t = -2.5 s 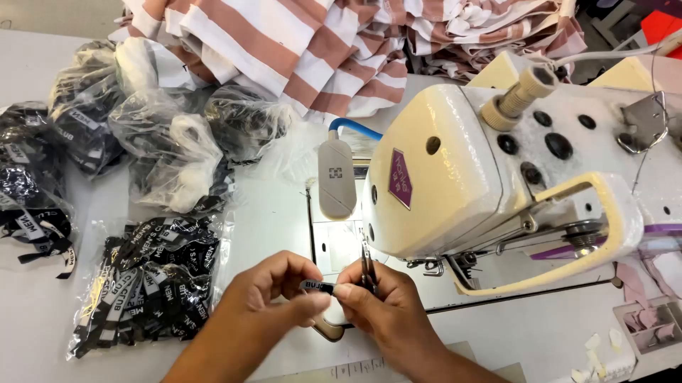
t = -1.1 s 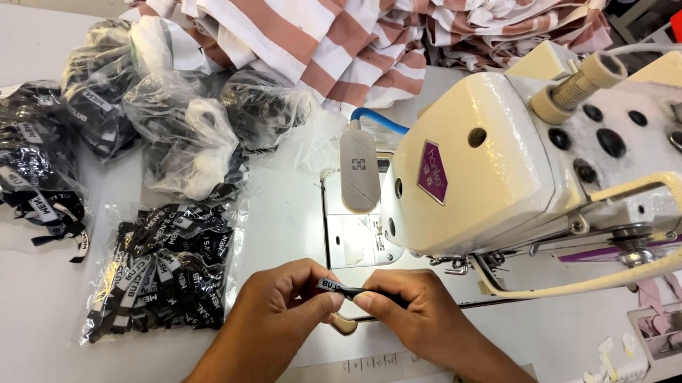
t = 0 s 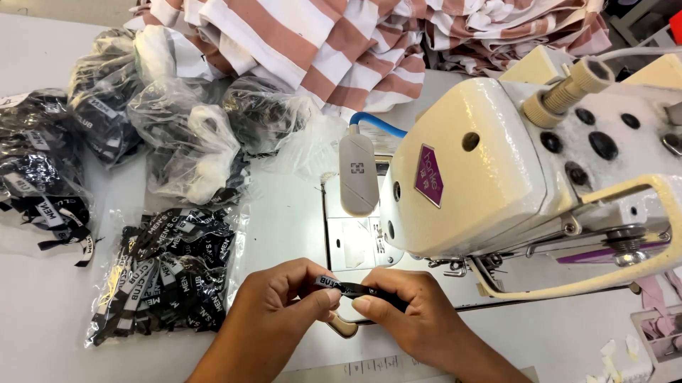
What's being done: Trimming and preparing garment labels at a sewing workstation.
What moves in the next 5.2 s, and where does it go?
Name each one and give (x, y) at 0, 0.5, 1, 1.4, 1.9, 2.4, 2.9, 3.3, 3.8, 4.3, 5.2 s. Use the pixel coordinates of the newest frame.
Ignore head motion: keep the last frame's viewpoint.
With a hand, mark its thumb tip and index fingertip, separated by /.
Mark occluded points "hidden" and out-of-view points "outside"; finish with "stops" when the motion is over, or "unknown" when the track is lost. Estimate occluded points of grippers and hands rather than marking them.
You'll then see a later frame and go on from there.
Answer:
black MEN'S CLUB label with size tag: (339, 287) (336, 288) (350, 314) outside outside (394, 353) (366, 297) (333, 275) (333, 271) stops
black thread snips: (384, 297) (379, 295) (398, 309) outside outside (500, 297) (511, 285) stops
left hand: (335, 295)/(338, 298) (334, 298)/(339, 300) (354, 336)/(352, 331) outside outside (379, 348)/(389, 351) (364, 308)/(364, 312) (322, 260)/(331, 272) (326, 282)/(334, 287) (324, 278)/(333, 283) (326, 282)/(328, 288)
right hand: (358, 299)/(371, 315) (358, 291)/(374, 316) (366, 322)/(369, 330) outside outside (489, 311)/(491, 287) (375, 313)/(377, 320) (344, 274)/(347, 289) (347, 269)/(345, 280) (348, 269)/(345, 278) (349, 283)/(342, 278)

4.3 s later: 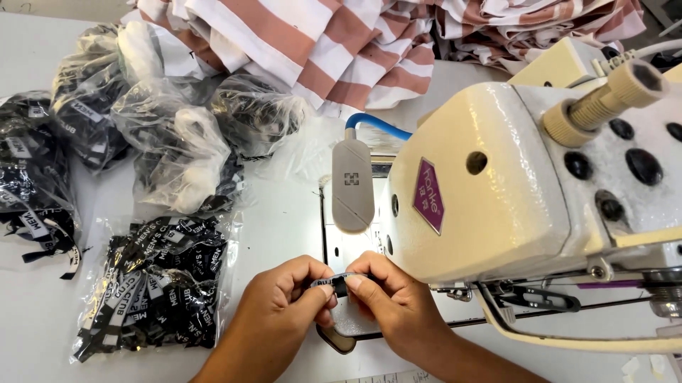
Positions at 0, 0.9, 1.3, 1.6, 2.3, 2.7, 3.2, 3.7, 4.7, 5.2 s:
black MEN'S CLUB label with size tag: (336, 281) (334, 283) (343, 284) (338, 296) (337, 291) (332, 292) (337, 289) stops
left hand: (326, 291)/(336, 298) (328, 297)/(330, 304) (324, 297)/(340, 299) (319, 296)/(328, 275) (319, 292)/(331, 280) stops
right hand: (353, 280)/(349, 290) (353, 297)/(346, 292) (354, 291)/(353, 296) (352, 293)/(350, 301) (349, 295)/(350, 297) (344, 297)/(350, 300) (348, 294)/(352, 295) (351, 290)/(351, 298) (350, 289)/(352, 297) (351, 297)/(349, 293)

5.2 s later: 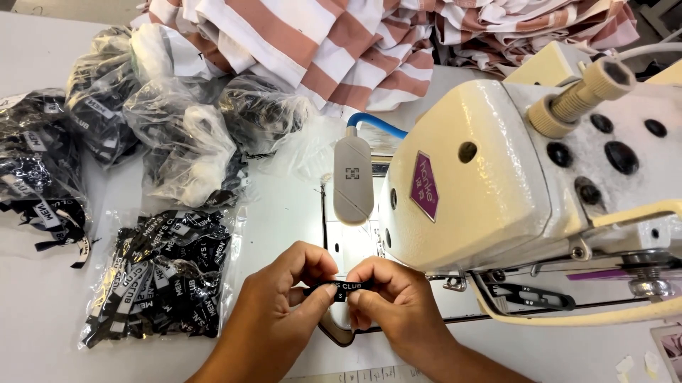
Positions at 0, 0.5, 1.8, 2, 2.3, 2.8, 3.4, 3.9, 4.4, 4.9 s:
black MEN'S CLUB label with size tag: (342, 287) (340, 282) (349, 283) (356, 293) (357, 302) (357, 306) (355, 312) (350, 299) (352, 307) (354, 309)
black thread snips: (532, 297) (532, 297) (471, 326) (410, 325) (386, 322) (388, 325) (402, 321) (393, 334) (397, 372) (395, 367)
left hand: (328, 289)/(332, 282) (326, 284)/(330, 279) (329, 286)/(352, 279) (338, 295)/(361, 289) (336, 305)/(363, 299) (334, 309)/(361, 305) (338, 317)/(355, 308) (332, 333)/(345, 312) (339, 346)/(348, 332) (343, 343)/(350, 332)
right hand: (352, 297)/(350, 292) (353, 289)/(352, 292) (499, 336)/(471, 307) (407, 321)/(411, 307) (391, 323)/(391, 306) (390, 325)/(386, 302) (375, 306)/(378, 319) (383, 336)/(363, 305) (394, 359)/(366, 317) (399, 354)/(367, 314)

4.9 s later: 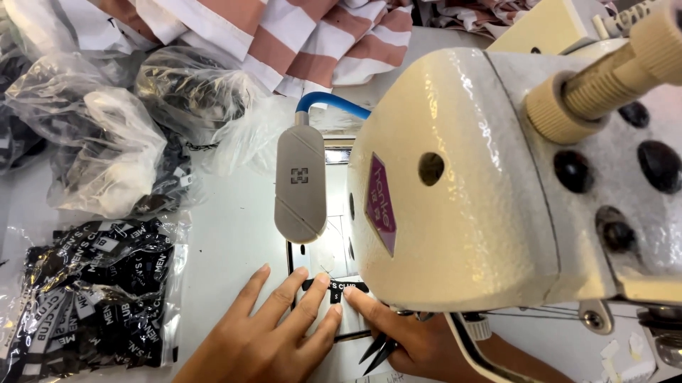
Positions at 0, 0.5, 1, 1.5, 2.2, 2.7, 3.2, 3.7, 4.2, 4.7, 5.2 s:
black MEN'S CLUB label with size tag: (336, 286) (335, 283) (366, 368) (361, 350) (312, 271) (313, 265) (312, 266) (310, 269) stops
black thread snips: (382, 348) (376, 302) outside (447, 360) (359, 273) (365, 277) (363, 276) (364, 275) (363, 264) stops
left hand: (323, 327)/(331, 313) (331, 336)/(308, 296) outside/(352, 349) (340, 349)/(368, 341) (301, 275)/(305, 287) (300, 266)/(307, 274) (298, 270)/(305, 280) (295, 270)/(303, 281) (300, 275)/(305, 289) stops
right hand: (388, 328)/(351, 290) (372, 306)/(341, 260) (395, 376)/outside (388, 350)/(397, 372) (324, 271)/(324, 277) (326, 267)/(321, 271) (328, 268)/(326, 274) stops

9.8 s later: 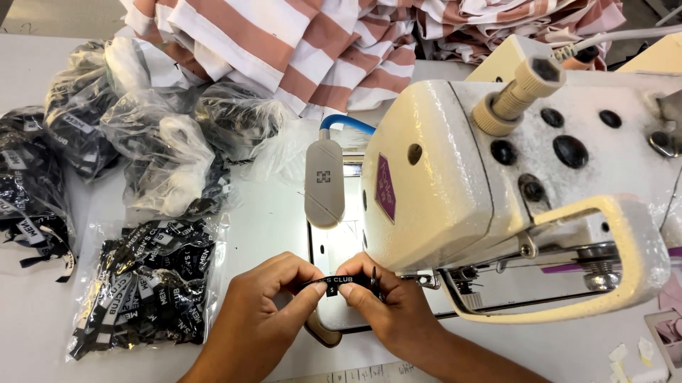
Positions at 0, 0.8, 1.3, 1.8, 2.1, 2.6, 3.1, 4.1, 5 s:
black MEN'S CLUB label with size tag: (334, 282) (324, 259) (333, 246) (332, 245) (332, 242) (342, 270) (341, 282) (342, 280) (342, 272)
black thread snips: (375, 285) (373, 288) (375, 261) (372, 243) (372, 243) (375, 271) (378, 273) (386, 277) (391, 269)
left hand: (319, 285)/(322, 297) (302, 256)/(321, 257) (305, 249)/(311, 256) (303, 254)/(305, 268) (303, 249)/(305, 265) (330, 286)/(333, 278) (328, 290)/(327, 301) (333, 279)/(341, 266) (328, 272)/(336, 261)
right hand: (346, 288)/(340, 290) (353, 272)/(339, 272) (363, 257)/(357, 267) (360, 245)/(362, 263) (361, 249)/(360, 263) (355, 272)/(347, 286) (359, 275)/(353, 296) (355, 278)/(354, 286) (358, 269)/(352, 277)

